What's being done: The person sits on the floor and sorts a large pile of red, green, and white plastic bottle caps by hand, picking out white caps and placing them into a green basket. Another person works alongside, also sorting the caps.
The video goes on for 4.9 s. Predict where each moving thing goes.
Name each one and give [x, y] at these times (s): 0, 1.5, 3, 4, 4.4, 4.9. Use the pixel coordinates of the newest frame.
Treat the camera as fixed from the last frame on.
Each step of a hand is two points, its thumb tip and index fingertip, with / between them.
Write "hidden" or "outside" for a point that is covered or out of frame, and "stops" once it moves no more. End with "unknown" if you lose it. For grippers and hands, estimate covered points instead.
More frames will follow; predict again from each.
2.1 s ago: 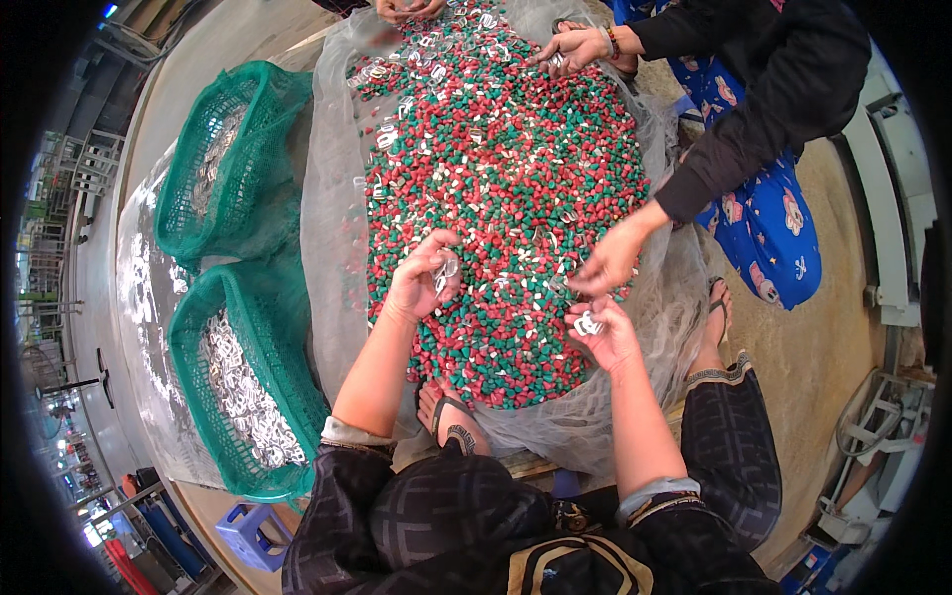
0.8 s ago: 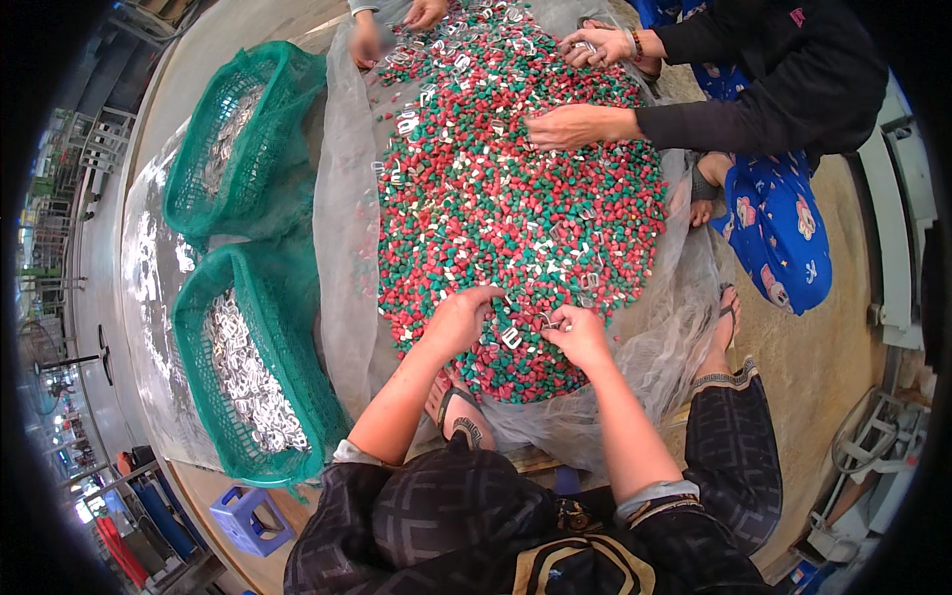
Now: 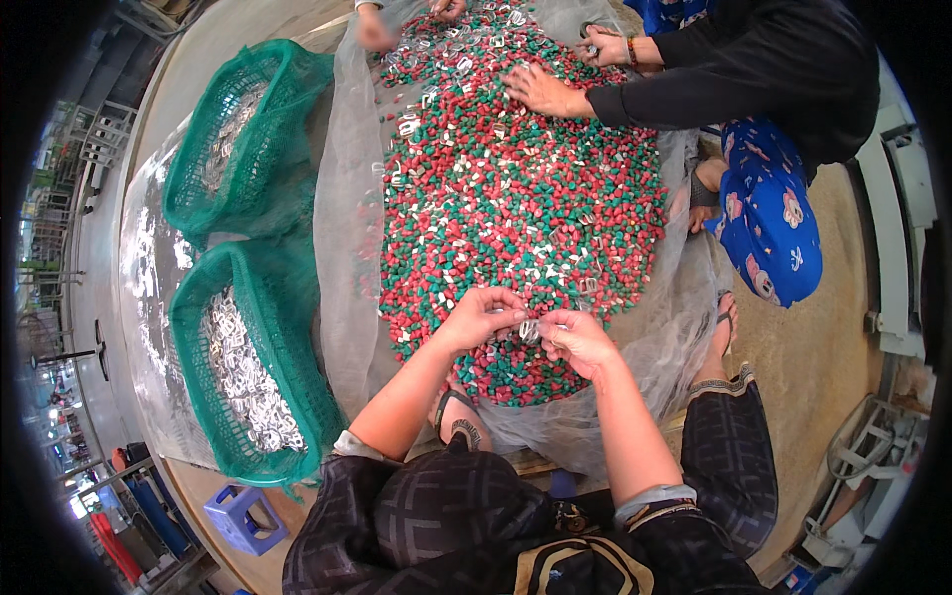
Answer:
bunch of silver metal buckles: [534, 330] [537, 321] [546, 326] [540, 354] [534, 367] [562, 343]
left hand: [523, 312]/[523, 313] [513, 312]/[515, 307] [534, 349]/[549, 335] [524, 363]/[520, 346] [521, 372]/[521, 348] [492, 310]/[487, 305]
right hand: [538, 321]/[535, 326] [535, 319]/[536, 330] [552, 314]/[542, 311] [545, 337]/[534, 337] [536, 353]/[529, 355] [579, 327]/[567, 324]

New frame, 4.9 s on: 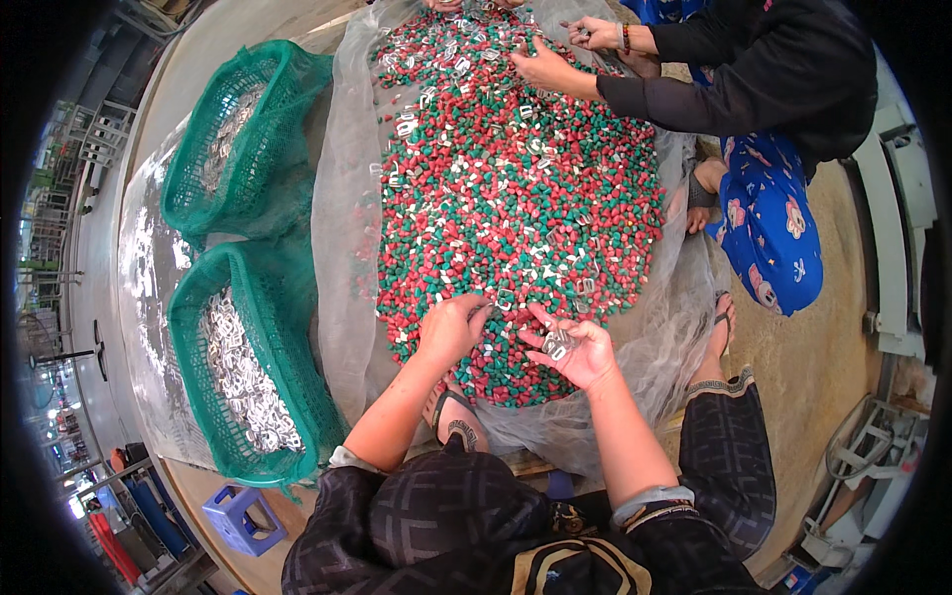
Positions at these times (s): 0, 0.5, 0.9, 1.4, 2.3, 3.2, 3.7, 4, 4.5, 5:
bunch of silver metal buckles: [558, 344] [554, 345] [548, 334] [562, 339] [580, 329] [524, 325] [499, 344] [410, 312] [226, 366] [224, 332]
small bunch of silver metal buckles: hidden hidden hidden [504, 308] [475, 309] [455, 322] hidden hidden hidden hidden
left hand: [487, 311]/[482, 306] [492, 307]/[486, 284] [500, 317]/[490, 298] [504, 318]/[497, 308] [472, 286]/[491, 281] [423, 287]/[465, 285] [479, 300]/[508, 300] [378, 284]/[402, 275] [228, 351]/[225, 347] [222, 320]/[220, 314]
right hand: [575, 327]/[563, 324] [563, 326]/[554, 325] [552, 326]/[560, 336] [561, 318]/[565, 319] [576, 295]/[569, 305] [565, 288]/[510, 292] [538, 325]/[512, 287] [587, 279]/[577, 266] [618, 274]/[612, 271] [628, 282]/[623, 279]

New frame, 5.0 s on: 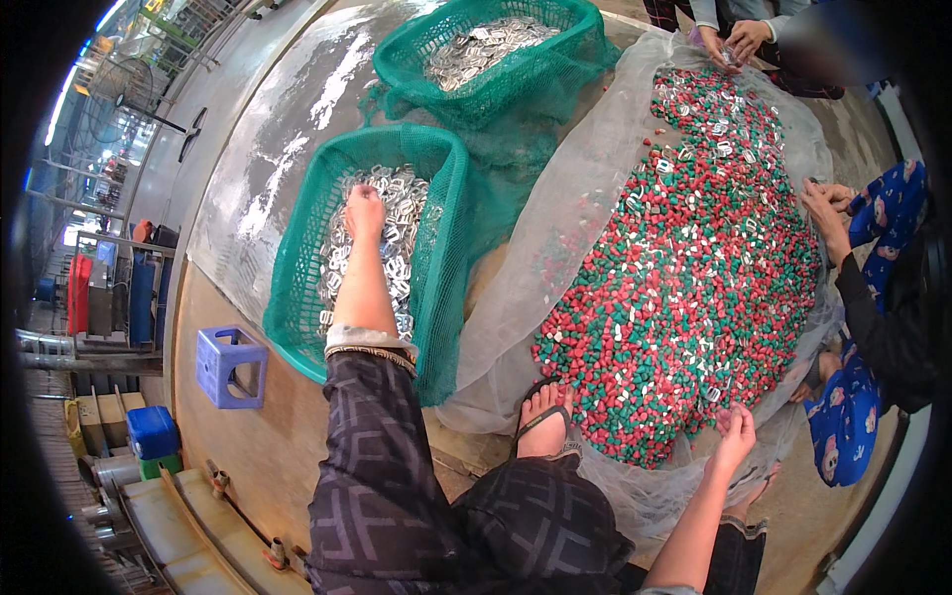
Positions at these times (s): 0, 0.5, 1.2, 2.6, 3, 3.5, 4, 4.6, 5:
bunch of silver metal buckles: hidden hidden hidden hidden [688, 423] [680, 422] [670, 397] [711, 428] [694, 421]
left hand: [372, 194]/[371, 186] [393, 198]/[392, 196] [448, 188]/[444, 181] [675, 422]/[696, 401] [651, 312]/[656, 304] [667, 324]/[667, 318] [663, 397]/[671, 388] [609, 285]/[611, 255] [625, 321]/[636, 303]
right hand: [738, 408]/[734, 404] [734, 413]/[730, 409] [720, 416]/[717, 413] [693, 395]/[670, 407] [700, 407]/[689, 416] [691, 404]/[682, 408] [678, 397]/[667, 391] [718, 419]/[715, 414] [711, 406]/[695, 412]

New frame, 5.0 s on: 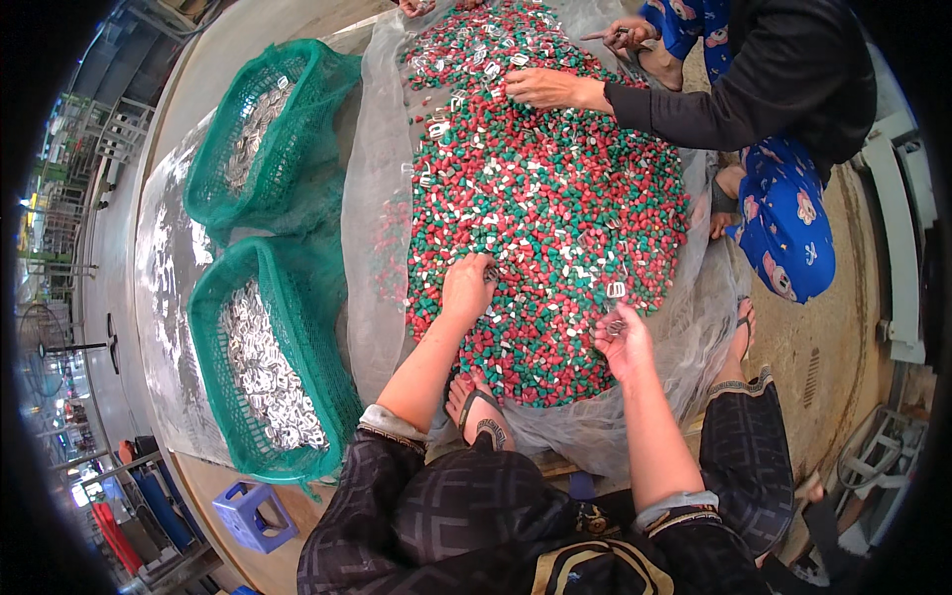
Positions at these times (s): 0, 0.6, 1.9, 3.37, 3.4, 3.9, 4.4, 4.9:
bunch of silver metal buckles: [614, 326] [638, 331] [641, 336] hidden hidden [567, 340] [579, 340] [563, 350]
left hand: [490, 282]/[490, 261] [565, 368]/[577, 336] [454, 262]/[441, 224] [505, 321]/[506, 295] [514, 331]/[516, 303] [516, 330]/[518, 311] [517, 338]/[525, 322] [530, 345]/[534, 322]
right hand: [622, 303]/[610, 318] [645, 307]/[637, 319] [645, 309]/[644, 305] [565, 338]/[568, 326] [561, 344]/[563, 329] [558, 345]/[563, 344] [575, 330]/[568, 316] [563, 333]/[561, 338]

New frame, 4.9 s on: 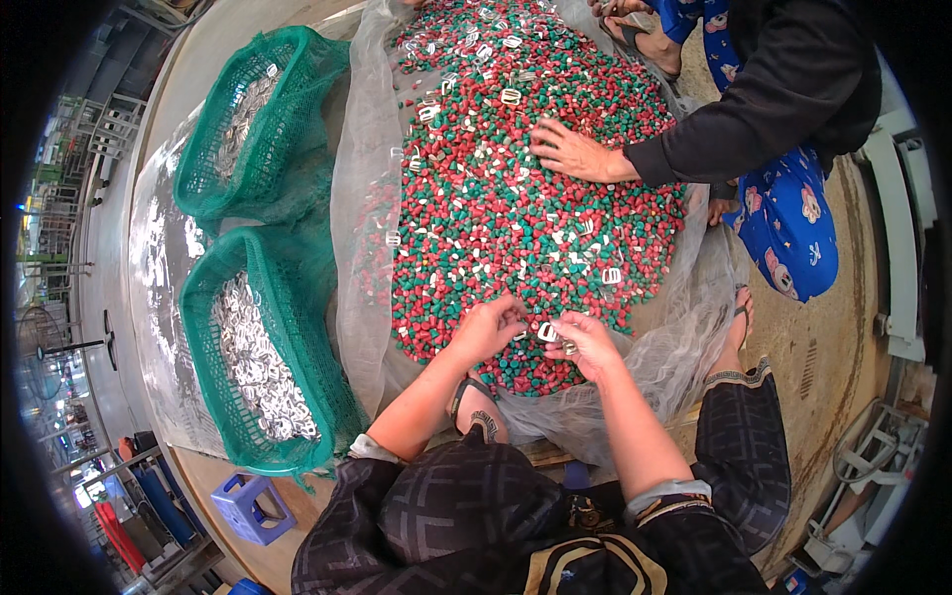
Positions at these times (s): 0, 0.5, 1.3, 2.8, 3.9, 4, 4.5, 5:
bunch of silver metal buckles: [556, 338] [561, 337] [563, 340] [579, 318] [629, 309] [625, 310] [618, 307] [606, 314]
small bunch of silver metal buckles: hidden hidden hidden hidden hidden hidden [538, 326] [502, 285]
left hand: [522, 333]/[526, 309] [531, 334]/[537, 316] [435, 238]/[435, 235] [473, 290]/[485, 275] [526, 265]/[526, 251] [534, 273]/[536, 262] [541, 338]/[544, 321] [511, 294]/[509, 280]
right hand: [556, 320]/[554, 325] [574, 308]/[557, 317] [571, 305]/[550, 320] [570, 316]/[549, 308] [623, 279]/[630, 294] [617, 286]/[626, 296] [598, 307]/[605, 298] [604, 293]/[598, 287]

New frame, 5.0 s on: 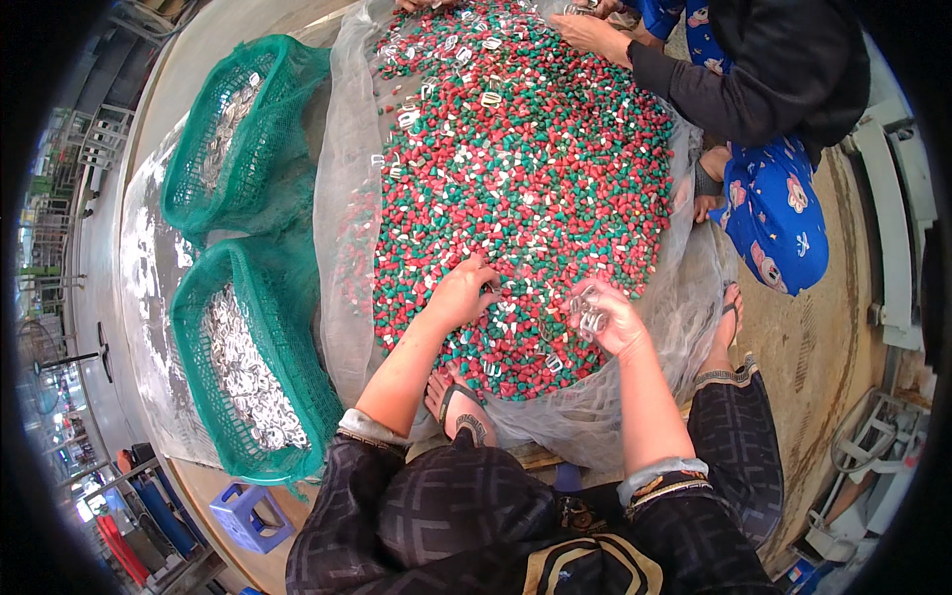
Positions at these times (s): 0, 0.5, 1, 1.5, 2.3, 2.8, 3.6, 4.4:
bunch of silver metal buckles: [591, 317] [552, 325] [591, 330] [554, 344] [562, 352] [571, 344] [533, 328] [565, 327]
small bunch of silver metal buckles: [485, 290] [502, 302] [519, 314] [494, 309] [484, 340] [470, 333] hidden [437, 310]
left hand: [495, 299]/[492, 285] [487, 291]/[492, 285] [528, 326]/[527, 307] [494, 306]/[493, 298] [502, 350]/[494, 339] [493, 339]/[476, 340] [449, 317]/[440, 305] [426, 284]/[440, 295]
right hand: [588, 296]/[582, 289] [539, 340]/[545, 322] [582, 307]/[581, 305] [543, 351]/[546, 340] [553, 364]/[549, 354] [549, 348]/[554, 345] [515, 337]/[521, 327] [562, 302]/[560, 305]

